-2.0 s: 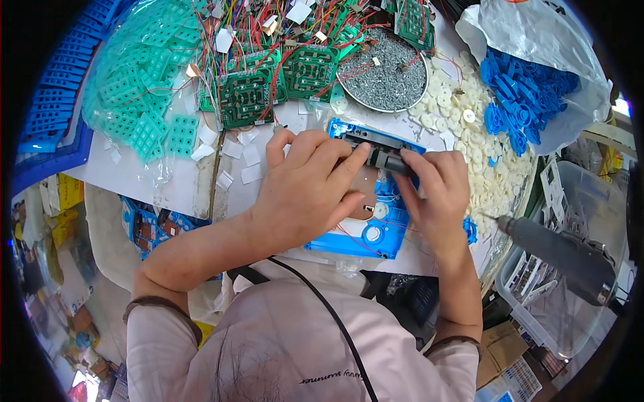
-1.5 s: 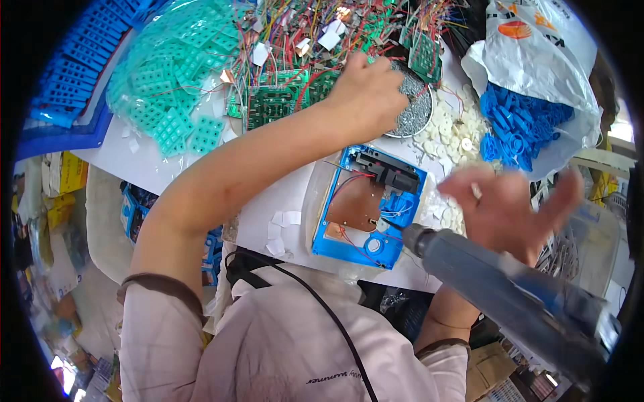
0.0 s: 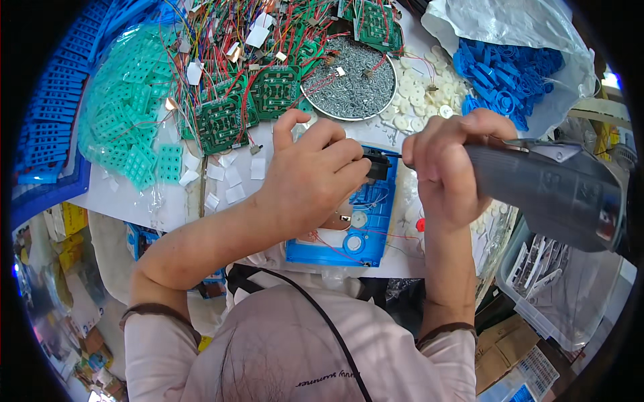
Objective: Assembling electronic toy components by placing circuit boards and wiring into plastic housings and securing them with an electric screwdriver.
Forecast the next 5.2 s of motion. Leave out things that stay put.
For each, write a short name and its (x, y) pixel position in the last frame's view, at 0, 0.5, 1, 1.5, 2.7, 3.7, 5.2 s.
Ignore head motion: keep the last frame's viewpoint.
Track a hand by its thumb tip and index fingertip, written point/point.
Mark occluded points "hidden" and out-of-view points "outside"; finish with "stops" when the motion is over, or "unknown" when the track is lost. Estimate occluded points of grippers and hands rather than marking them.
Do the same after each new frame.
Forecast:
blue toy housing with wired board fitted: (344, 211) (344, 211) (134, 274) hidden hidden hidden hidden
black plastic roller mechanism: (370, 166) (368, 164) (118, 246) hidden hidden hidden hidden
grey electric screwdriver: (523, 186) (507, 156) (562, 222) stops
small blue plastic ring dial: hidden hidden (487, 112) (480, 109) (359, 212) (356, 222) (356, 222)
blue toy housing with keypad holes: hidden hidden hidden hidden hidden (283, 161) (279, 173)
left hand: (355, 186)/(361, 169) (359, 176)/(368, 143) (119, 265)/(111, 228) (268, 254)/(278, 234) (334, 248)/(345, 235) (225, 230)/(225, 230) (248, 204)/(239, 136)
right hand: (438, 149)/(470, 111) (413, 152)/(432, 111) (484, 122)/(489, 132) (483, 106)/(487, 117) (368, 250)/(369, 228) (392, 208)/(364, 145) (530, 188)/(534, 186)

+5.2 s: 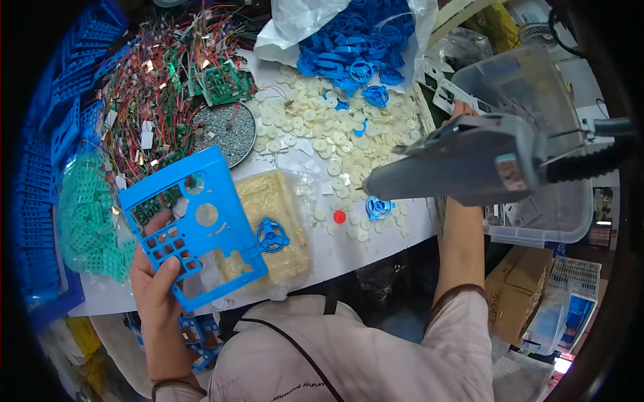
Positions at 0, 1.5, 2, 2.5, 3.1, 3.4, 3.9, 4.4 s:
blue toy housing with keypad holes: (193, 229) (247, 228) (242, 234) (240, 235) (220, 245) (228, 246) (230, 243) (234, 230)
white printed faceplate: (451, 95) (211, 255) (219, 263) (219, 264) (217, 255) (229, 257) (234, 252) (238, 239)
left hand: (175, 256)/(162, 215) (171, 268)/(152, 230) (183, 263)/(162, 227) (182, 265)/(162, 230) (173, 262)/(152, 229) (189, 260)/(193, 236) (164, 232)/(185, 242) (192, 259)/(208, 261)
right hand: (452, 128)/(455, 124) (248, 253)/(236, 216) (247, 249)/(229, 223) (240, 245)/(226, 225) (240, 242)/(225, 221) (253, 249)/(237, 217) (261, 249)/(250, 220) (260, 235)/(250, 203)

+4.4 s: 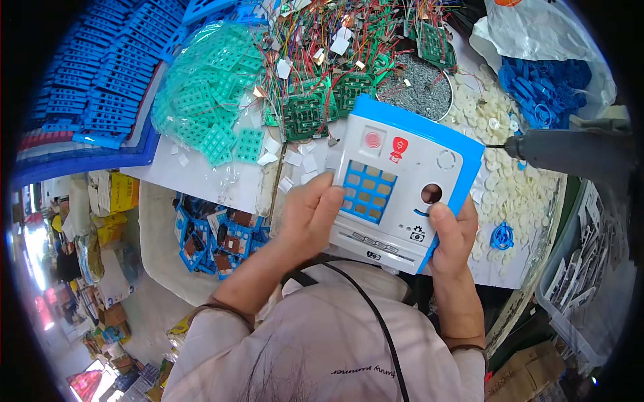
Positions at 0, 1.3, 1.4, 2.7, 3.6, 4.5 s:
grey electric screwdriver: (579, 153) (579, 153) (579, 153) (579, 153) (579, 153) (571, 251)
blue toy housing with keypad holes: (408, 186) (408, 206) (410, 208) (409, 193) stops
white printed faceplate: (396, 195) (414, 180) (415, 183) (412, 167) stops
small white plastic disc gear: hidden hidden hidden (472, 137) (420, 212) (419, 211)
left hand: (339, 188)/(347, 197) (352, 209)/(343, 148) (356, 211)/(348, 150) (385, 247)/(399, 229) (387, 246)/(404, 226) (392, 255)/(402, 229)
right hand: (435, 207)/(430, 170) (439, 246)/(479, 189) (436, 249)/(476, 190) (477, 133)/(477, 128) (427, 213)/(430, 200) (605, 286)/(612, 220)

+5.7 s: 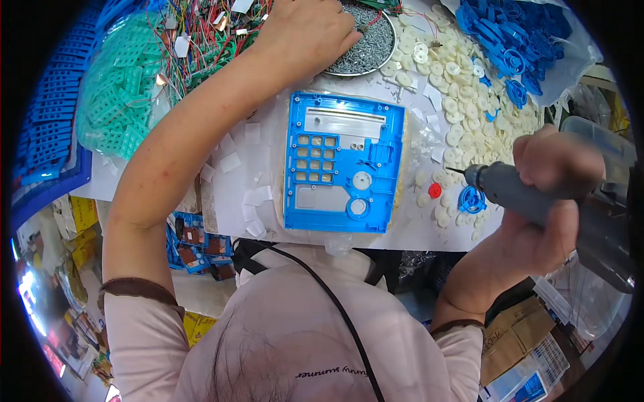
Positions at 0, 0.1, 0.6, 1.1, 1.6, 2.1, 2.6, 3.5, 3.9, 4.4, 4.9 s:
grey electric screwdriver: (553, 213) (555, 211) (516, 275) (505, 259) (520, 228) (574, 181) stops
green rubber keypad: (164, 138) (164, 138) (164, 138) (164, 138) (164, 138) (168, 135) (190, 138) (314, 161) (314, 158) (304, 161) (304, 161)
green and brown circuit board with wires: (213, 92) (213, 92) (213, 92) (213, 92) (213, 92) (213, 92) (213, 92) (213, 92) (213, 92) (214, 92) (186, 81)
left hand: (346, 40)/(332, 38) (350, 52)/(341, 43) (361, 201)/(364, 193) (352, 217)/(359, 187) (355, 208)/(356, 188) (174, 146)/(161, 135) (171, 144)/(183, 131) (289, 200)/(299, 186) (291, 194)/(305, 178) (210, 117)/(196, 110) (192, 113)/(159, 98)
right hand: (562, 227)/(573, 151) (545, 219)/(561, 155) (489, 336)/(508, 250) (425, 269)/(445, 214) (427, 267)/(438, 207) (563, 175)/(556, 138) (485, 222)/(541, 209) (326, 157)/(327, 137) (331, 158)/(325, 121) (316, 240)/(315, 159) (286, 204)/(282, 123)

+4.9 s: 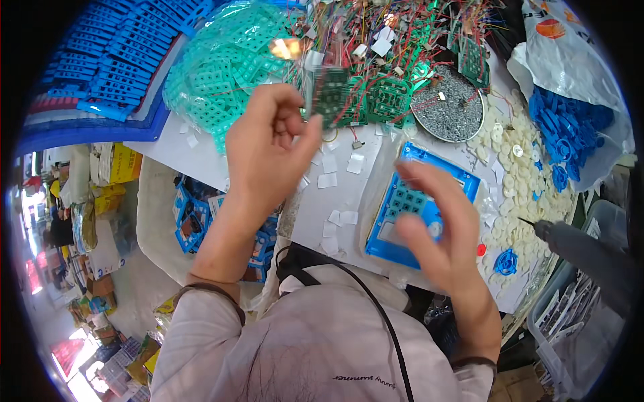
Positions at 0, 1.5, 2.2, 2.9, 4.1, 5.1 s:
grey electric screwdriver: (589, 256) (589, 256) (589, 256) (589, 256) (589, 256) (534, 306)
green and brown circuit board with wires: (329, 95) (413, 244) (414, 207) stops
left hand: (320, 125)/(296, 98) (384, 251)/(390, 235) (360, 283)/(368, 271) (378, 264)/(396, 224) (463, 95)/(450, 88) (411, 239)/(416, 235)
right hand: (395, 232)/(406, 168) (417, 243)/(414, 216) (423, 204)/(426, 182) (409, 250)/(423, 210) (474, 312)/(497, 280) (486, 333)/(508, 290)

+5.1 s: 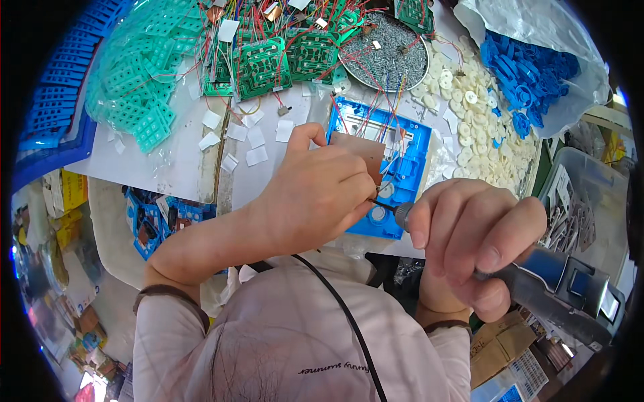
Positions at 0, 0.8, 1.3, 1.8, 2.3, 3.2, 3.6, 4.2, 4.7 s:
grey electric screwdriver: (518, 276) (529, 255) (541, 229) (564, 175) (564, 175) (564, 175) (564, 175) (564, 175) (582, 237)
left hand: (359, 205)/(364, 201) (336, 212)/(322, 207) (330, 207)/(326, 200) (329, 206)/(326, 199) (332, 206)/(332, 198) (332, 205)/(328, 199) (334, 204)/(325, 199) (332, 205)/(326, 200) (324, 208)/(325, 202)
right hand: (464, 323)/(485, 267) (506, 258)/(510, 209) (512, 237)/(525, 166) (411, 140)/(404, 116) (395, 143)/(400, 130) (405, 192)/(410, 183) (402, 205)/(404, 194) (389, 240)/(392, 197) (576, 255)/(588, 169)

